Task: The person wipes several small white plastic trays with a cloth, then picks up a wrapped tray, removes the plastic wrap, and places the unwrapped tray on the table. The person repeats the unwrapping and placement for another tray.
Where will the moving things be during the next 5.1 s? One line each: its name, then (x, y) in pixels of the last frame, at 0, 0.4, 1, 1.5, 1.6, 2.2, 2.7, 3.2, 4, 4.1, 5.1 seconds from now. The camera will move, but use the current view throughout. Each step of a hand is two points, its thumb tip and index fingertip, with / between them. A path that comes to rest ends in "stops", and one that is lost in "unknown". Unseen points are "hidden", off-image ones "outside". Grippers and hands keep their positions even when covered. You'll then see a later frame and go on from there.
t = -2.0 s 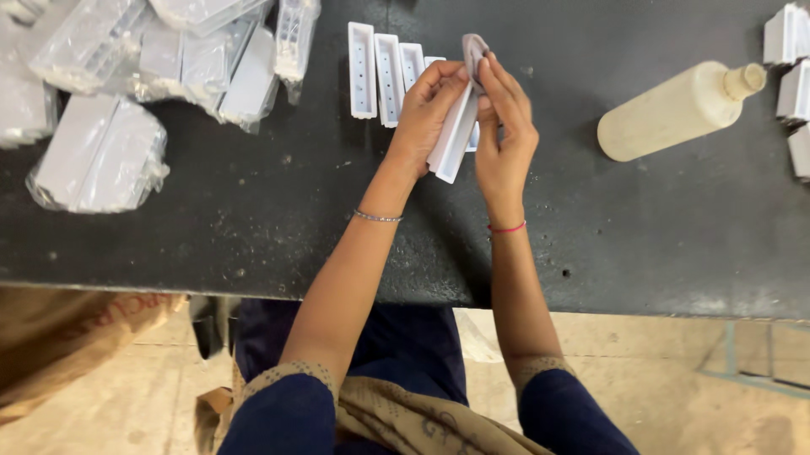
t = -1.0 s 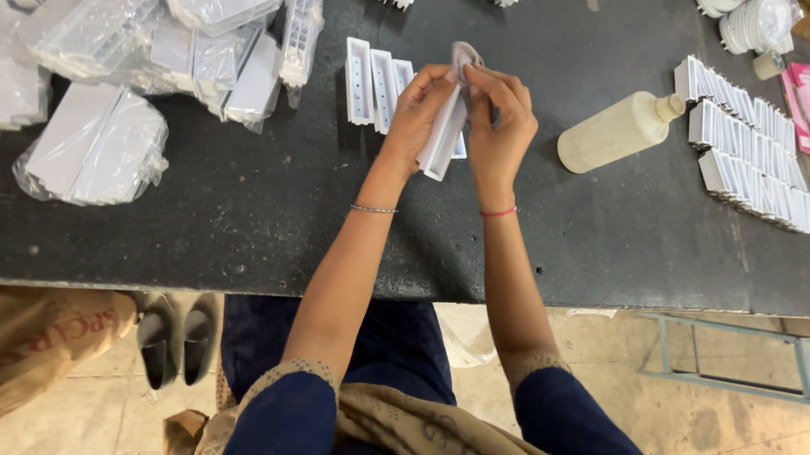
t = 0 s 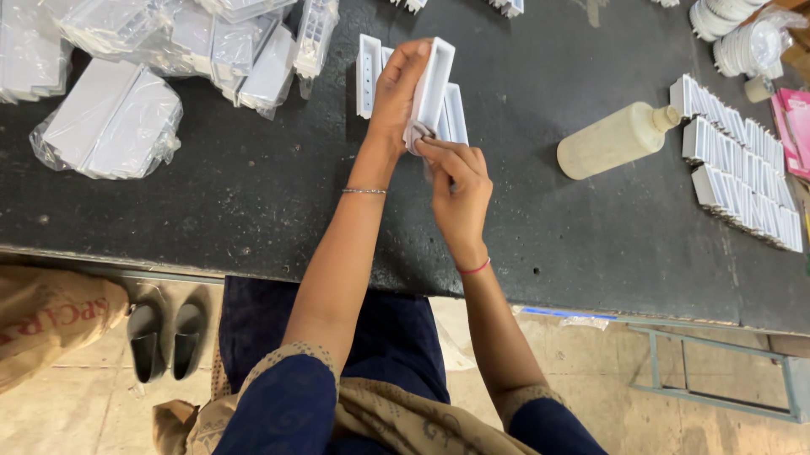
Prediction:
small grey cloth: (419, 135) (424, 183) (434, 147) (441, 142) (443, 143) (446, 151) (440, 163) (434, 176) (506, 139) (546, 119) (510, 142)
white plastic tray: (432, 88) (425, 86) (426, 90) (428, 103) (430, 104) (436, 105) (428, 104) (423, 101) (414, 95) (403, 93) (432, 30)
left hand: (425, 51)/(436, 49) (409, 45)/(421, 43) (412, 44)/(417, 52) (419, 53)/(421, 53) (423, 57)/(423, 55) (436, 57)/(440, 57) (425, 55)/(429, 55) (418, 54)/(423, 55) (397, 48)/(400, 43) (379, 48)/(387, 48) (375, 18)/(375, 6)
right hand: (437, 158)/(421, 141) (447, 194)/(434, 183) (440, 159)/(437, 139) (446, 160)/(438, 147) (449, 161)/(441, 148) (448, 164)/(439, 155) (443, 165)/(438, 154) (436, 168)/(434, 156) (515, 137)/(518, 125) (546, 132)/(550, 121) (445, 76)/(454, 64)

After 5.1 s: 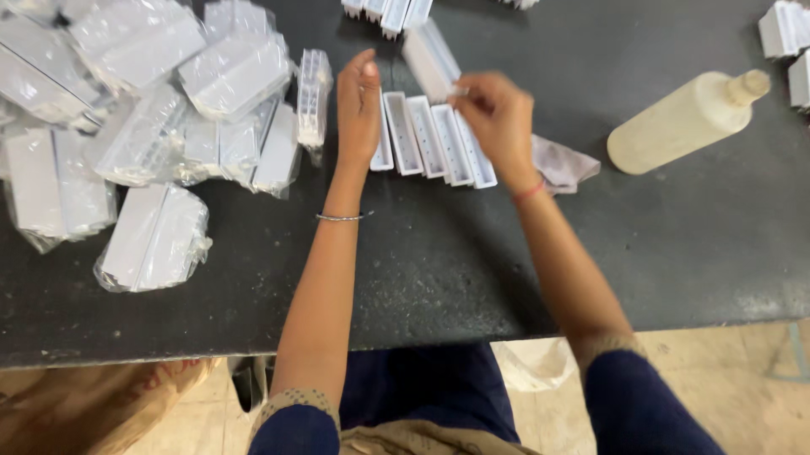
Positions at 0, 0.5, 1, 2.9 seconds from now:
white plastic tray: (432, 59) (444, 40) hidden hidden
white plastic tray: (452, 144) (452, 144) (452, 144) (465, 28)
left hand: (371, 66)/(371, 49) (358, 61)/(367, 51) (363, 66)/(368, 50) (362, 65)/(384, 64)
right hand: (455, 102)/(462, 87) (442, 42)/(450, 33) unknown

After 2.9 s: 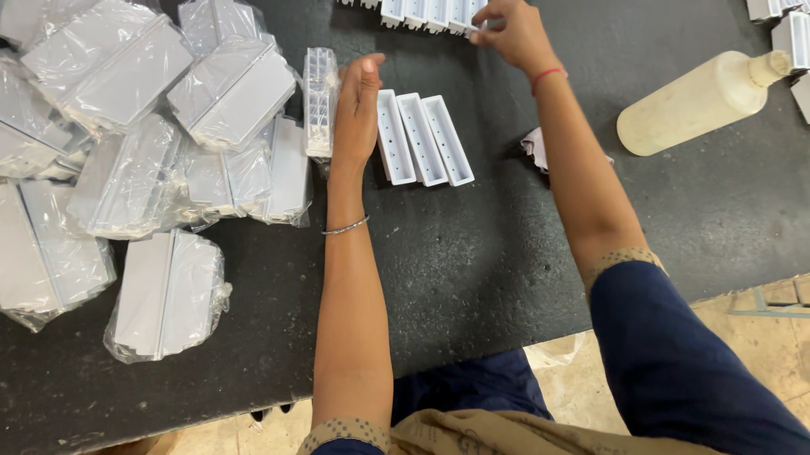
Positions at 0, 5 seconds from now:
left hand: (368, 63)/(384, 57) (381, 80)/(394, 80)

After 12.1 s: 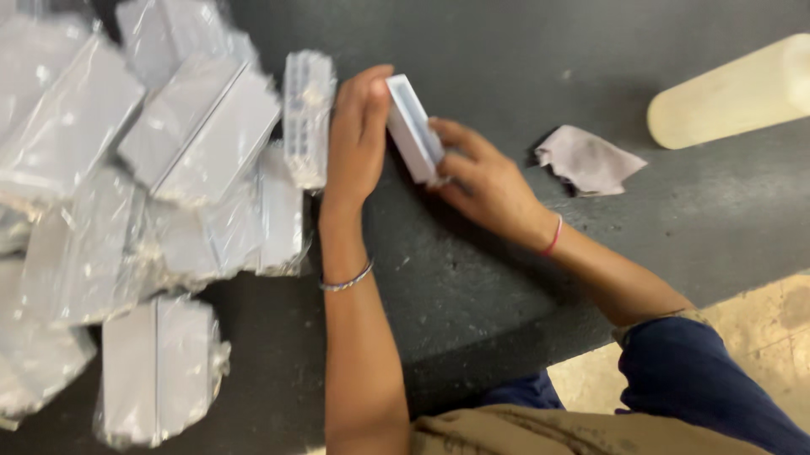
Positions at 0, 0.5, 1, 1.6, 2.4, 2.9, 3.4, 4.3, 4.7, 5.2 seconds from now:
plastic-wrapped pack of white trays: (308, 120) (308, 120) (308, 120) (308, 120) (336, 102) (479, 147) (490, 159) (489, 155) (494, 150) (496, 152)
left hand: (377, 84)/(386, 70) (377, 86)/(387, 75) (380, 87)/(393, 76) (423, 97)/(406, 81) (329, 86)/(289, 44) (464, 134)/(459, 114) (475, 159)/(491, 135) (482, 165)/(490, 156) stops

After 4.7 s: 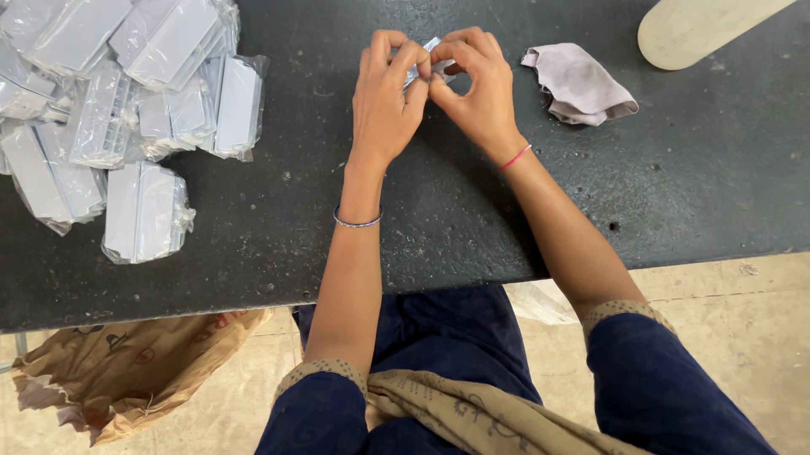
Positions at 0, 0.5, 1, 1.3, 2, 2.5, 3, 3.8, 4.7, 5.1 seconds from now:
plastic-wrapped pack of white trays: (424, 66) (424, 67) (418, 77) (418, 83) (446, 115) (428, 102) (417, 104) stops
left hand: (419, 80)/(421, 73) (415, 77)/(418, 68) (418, 79)/(415, 68) (414, 78)/(411, 68) (419, 87)/(416, 78) (397, 67)/(395, 65) (393, 70)/(401, 66) (409, 72)/(408, 67) (427, 79)/(416, 75) (426, 78)/(420, 74)
right hand: (434, 75)/(433, 56) (432, 76)/(429, 55) (429, 75)/(427, 51) (417, 104)/(416, 48) (436, 81)/(444, 69) (425, 78)/(429, 62) (431, 67)/(427, 57) (424, 74)/(426, 59) (427, 74)/(430, 68) (433, 74)/(434, 70)

